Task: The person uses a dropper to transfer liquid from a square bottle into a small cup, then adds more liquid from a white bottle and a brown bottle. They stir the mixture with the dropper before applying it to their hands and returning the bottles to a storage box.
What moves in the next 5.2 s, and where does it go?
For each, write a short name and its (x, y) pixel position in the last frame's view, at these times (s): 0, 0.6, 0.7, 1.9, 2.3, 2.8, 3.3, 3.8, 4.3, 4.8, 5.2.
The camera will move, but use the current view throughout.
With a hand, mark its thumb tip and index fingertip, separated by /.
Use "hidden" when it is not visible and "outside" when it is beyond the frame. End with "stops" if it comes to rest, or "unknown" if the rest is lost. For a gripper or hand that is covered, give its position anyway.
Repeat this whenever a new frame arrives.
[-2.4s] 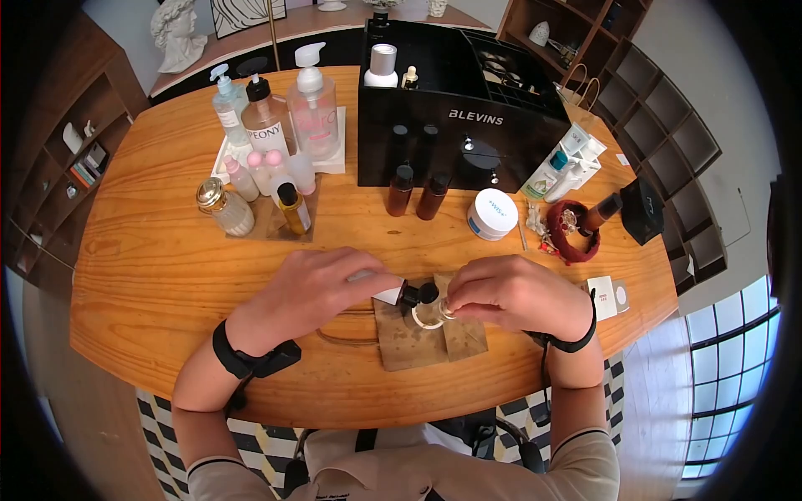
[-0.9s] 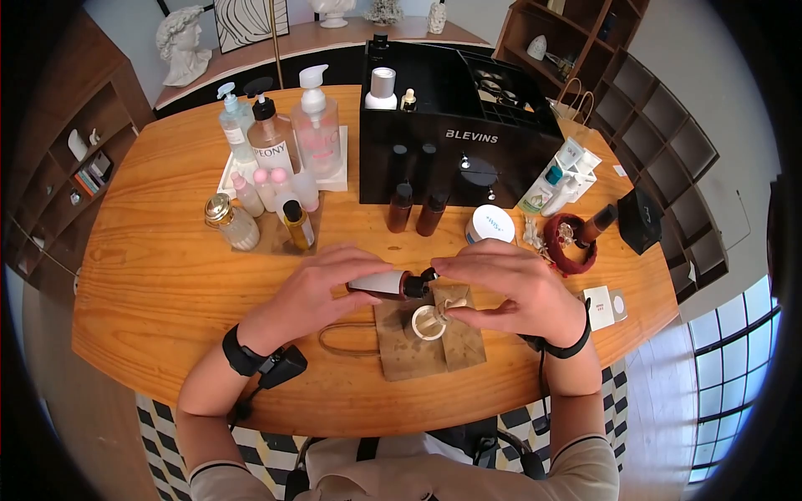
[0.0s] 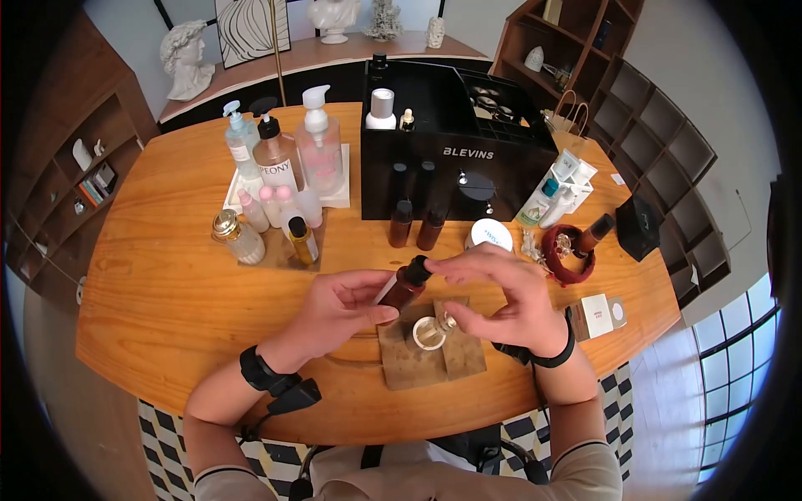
brown bottle with white label and black flip cap: (402, 288) (444, 60) (425, 52) (398, 77) stops
brown bottle with white label and black flip cap: (401, 224) (401, 224) (401, 224) (401, 224) (401, 224) (401, 230) (393, 252) (407, 263) (413, 263) (400, 268) (402, 280)
left hand: (393, 314)/(400, 276) (394, 325)/(407, 293) (395, 333)/(409, 308) (361, 348)/(379, 339) (368, 305)/(347, 314) (366, 278)/(359, 278) (396, 274)/(379, 238) (408, 289)/(396, 253) (407, 293)/(406, 256) (405, 287)/(388, 250) (402, 311)/(393, 256)
right hand: (444, 311)/(437, 260) (457, 30)/(465, 25) (431, 31)/(441, 25) (395, 16)/(399, 14) (386, 223)/(402, 207) (405, 222)/(407, 214) (405, 243)/(400, 220) (420, 249)/(418, 218) (445, 189)/(441, 201) (396, 283)/(412, 222) (409, 289)/(423, 228)

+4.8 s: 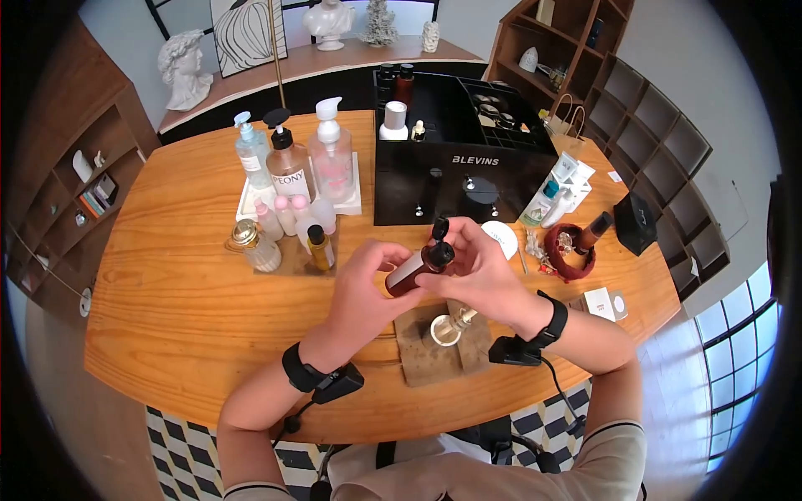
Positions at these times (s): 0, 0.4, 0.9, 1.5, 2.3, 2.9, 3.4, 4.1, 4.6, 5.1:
brown bottle with white label and black flip cap: (416, 271) (419, 282) (405, 319) (401, 320) (405, 319) (398, 316) (398, 315) (406, 321) stops
left hand: (423, 288)/(406, 254) (422, 310)/(412, 259) (396, 337)/(398, 301) (389, 334)/(391, 311) (393, 333)/(402, 311) (389, 328)/(400, 300) (393, 328)/(396, 301) (396, 336)/(403, 314) (395, 332)/(402, 315) (394, 329)/(404, 314)
right hand: (417, 284)/(428, 227) (429, 289)/(438, 233) (472, 321)/(471, 302) (468, 322)/(465, 307) (466, 332)/(464, 319) (464, 318)/(461, 312) (477, 324)/(477, 319) stops

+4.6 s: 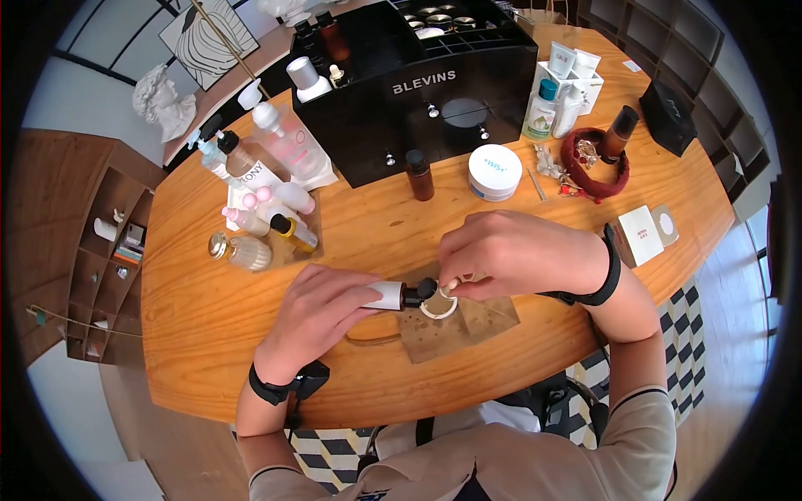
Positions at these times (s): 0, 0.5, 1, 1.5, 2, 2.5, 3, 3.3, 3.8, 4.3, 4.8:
brown bottle with white label and black flip cap: (386, 296) (384, 294) (382, 293) (375, 288) (352, 268) (351, 269) (374, 302) (381, 304) stops
glass dropper with gold collar and white bulb: (447, 289) (447, 288) (446, 288) (444, 293) (429, 301) (436, 294) (446, 300) (445, 296) (440, 293) (443, 297) (443, 291)
left hand: (373, 312)/(372, 294) (369, 310)/(372, 293) (369, 309)/(370, 288) (361, 305)/(363, 278) (348, 290)/(342, 255) (355, 289)/(339, 251) (371, 312)/(371, 280) (372, 323)/(380, 295) (370, 317)/(376, 296) stops
right hand: (459, 292)/(459, 283) (460, 293)/(458, 282) (459, 293)/(455, 283) (460, 299)/(453, 291) (440, 307)/(433, 296) (445, 302)/(440, 290) (456, 305)/(453, 295) (455, 304)/(453, 291) (451, 300)/(446, 290) (453, 301)/(450, 291) (452, 297)/(450, 285)

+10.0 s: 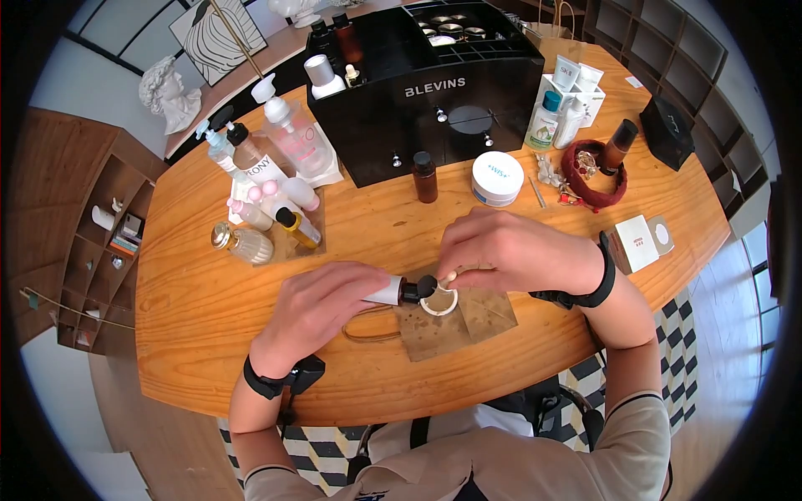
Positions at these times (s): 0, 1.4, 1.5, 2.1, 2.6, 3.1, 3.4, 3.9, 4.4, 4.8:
left hand: (370, 302)/(377, 286) (368, 304)/(387, 287) (369, 306)/(388, 289) (369, 301)/(389, 274) (367, 308)/(389, 283) (369, 309)/(391, 277) (370, 312)/(394, 282) (369, 310)/(386, 291) stops

